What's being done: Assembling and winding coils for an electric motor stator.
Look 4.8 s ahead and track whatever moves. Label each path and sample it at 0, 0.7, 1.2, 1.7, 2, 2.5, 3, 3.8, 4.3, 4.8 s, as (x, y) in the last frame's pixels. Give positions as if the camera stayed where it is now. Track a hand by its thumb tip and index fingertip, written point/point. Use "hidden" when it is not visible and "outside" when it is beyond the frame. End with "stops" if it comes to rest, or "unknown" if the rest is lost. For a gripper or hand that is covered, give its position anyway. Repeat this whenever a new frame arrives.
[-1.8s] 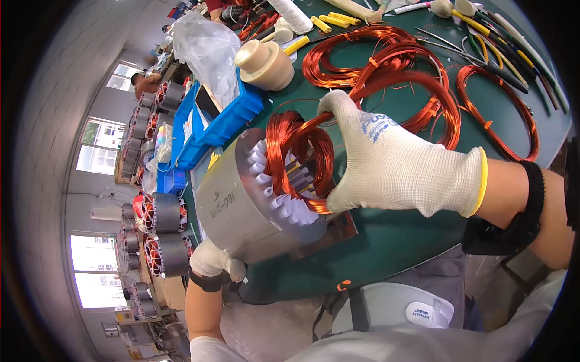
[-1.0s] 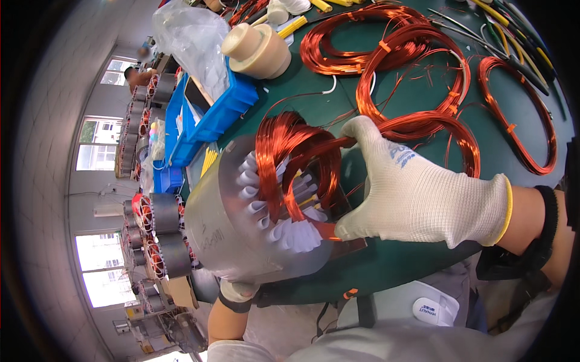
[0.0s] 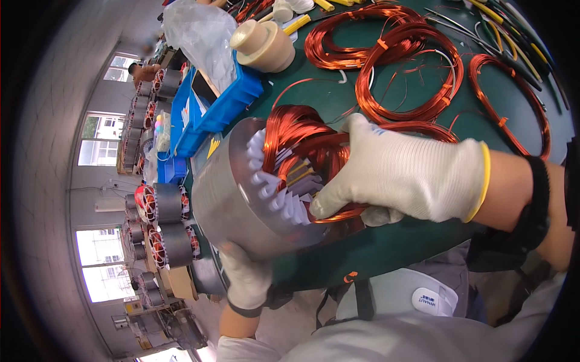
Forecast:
grey steel motor stator with copper windings: (258, 188) (223, 203) (230, 178) (229, 176) (230, 178) (239, 188) (211, 173) (198, 182) (237, 179) (229, 172)
loose copper wire coil: (381, 172) (371, 176) (387, 172) (385, 181) (396, 184) (386, 173) (387, 162) (393, 158) (392, 183) (391, 174)
left hand: (233, 244)/(227, 207) (347, 212)/(310, 192) (350, 216)/(314, 195) (345, 215)/(310, 192) (346, 220)/(310, 190) (345, 221)/(307, 195) (349, 206)/(312, 187) (342, 211)/(306, 196) (351, 226)/(315, 200) (355, 219)/(318, 191)
right hand: (349, 222)/(340, 169) (363, 193)/(368, 199) (352, 146)/(344, 127) (353, 154)/(332, 140) (364, 172)/(348, 157) (322, 144)/(319, 137) (327, 146)/(321, 137) (352, 143)/(322, 135) (358, 143)/(314, 146) (369, 137)/(332, 143)

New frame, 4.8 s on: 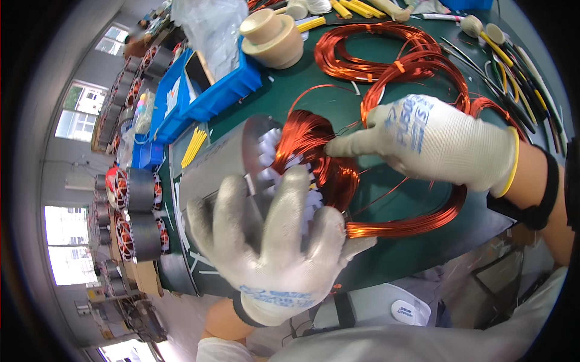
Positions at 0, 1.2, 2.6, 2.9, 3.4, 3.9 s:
grey steel motor stator with copper windings: (249, 176) (254, 194) (255, 203) stops
loose copper wire coil: (399, 195) (372, 185) (311, 189) (310, 189) (318, 192) (322, 179)
left hand: (358, 235)/(327, 205) (249, 208)/(261, 196) (247, 205)/(251, 171) (258, 187)/(251, 160) (268, 189)/(262, 165) (212, 213)/(213, 199)
right hand: (379, 155)/(340, 154) (379, 160)/(343, 149) (353, 158)/(390, 155) (346, 152)/(396, 170) (357, 162)/(401, 178) (397, 144)/(383, 125)

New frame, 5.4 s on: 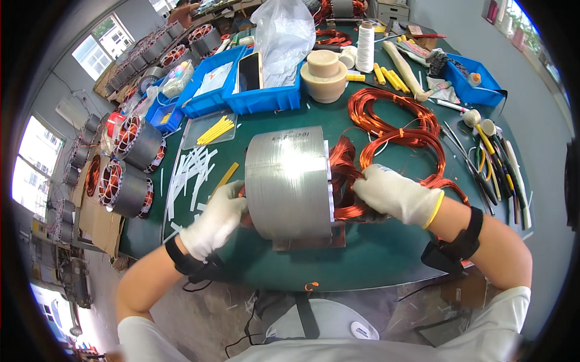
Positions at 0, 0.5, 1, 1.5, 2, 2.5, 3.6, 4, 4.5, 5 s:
grey steel motor stator with copper windings: (288, 184) (324, 171) (329, 175) (310, 183) (326, 175) (320, 191) (312, 170) (298, 181) (327, 172) (329, 179)
loose copper wire coil: (304, 204) (322, 195) (324, 196) (309, 197) (323, 192) (324, 202) (321, 181) (315, 198) (329, 190) (330, 208)
left hand: (255, 200)/(261, 188) (260, 189)/(251, 165) (257, 204)/(252, 196) (243, 181)/(248, 175) (240, 125)/(277, 140) (238, 139)/(275, 151) (297, 234)/(271, 191) (297, 218)/(272, 191) (272, 192)/(260, 157) (279, 187)/(274, 158)
right hand: (359, 203)/(368, 203) (371, 180)/(375, 168) (376, 181)/(373, 168) (380, 180)/(380, 173) (368, 123)/(343, 124) (374, 134)/(342, 144) (351, 230)/(364, 183) (321, 229)/(343, 187) (363, 171)/(359, 160) (351, 179)/(352, 156)

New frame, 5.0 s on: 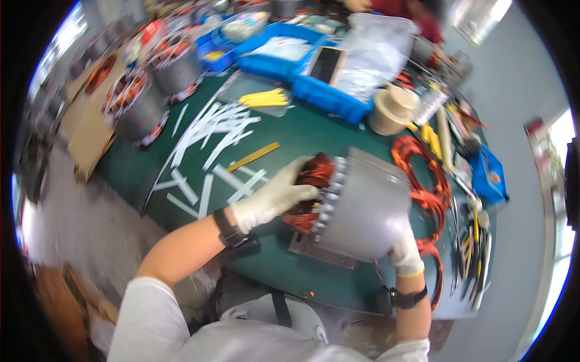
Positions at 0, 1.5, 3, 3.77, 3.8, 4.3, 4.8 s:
loose copper wire coil: (344, 228) (333, 221) (355, 221) (342, 208) (339, 209) (324, 221) (325, 220)
left hand: (316, 192)/(317, 160) (272, 225)/(262, 205) (284, 214)/(309, 189) (269, 228)/(273, 215) (267, 228)/(266, 217) (273, 220)/(268, 230) (274, 227)/(262, 220)
right hand: (375, 212)/(379, 191) (379, 232)/(381, 218) (397, 225)/(400, 214) (384, 232)/(385, 221) (379, 232)/(381, 221) (370, 227)/(370, 218) (371, 229)/(371, 219)

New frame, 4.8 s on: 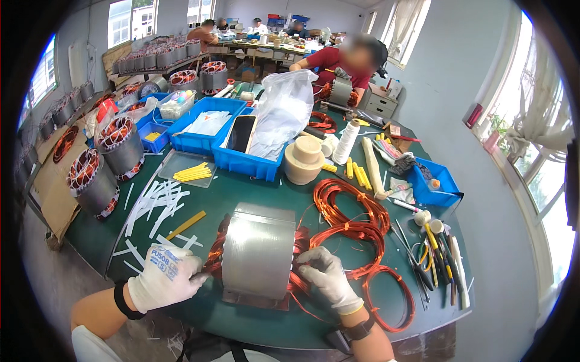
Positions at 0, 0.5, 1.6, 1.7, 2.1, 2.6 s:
loose copper wire coil: (254, 270) (266, 263) (261, 259) (259, 257) (256, 267) (271, 256)
left hand: (204, 279)/(194, 273) (214, 271)/(210, 277) (207, 279)/(203, 278) (202, 276)/(201, 268) (203, 277)/(199, 271) (197, 272)/(196, 266)
right hand: (300, 270)/(299, 261) (311, 263)/(309, 256) (307, 269)/(305, 261) (306, 268)/(304, 260) (304, 270)/(301, 262) (317, 264)/(315, 250)

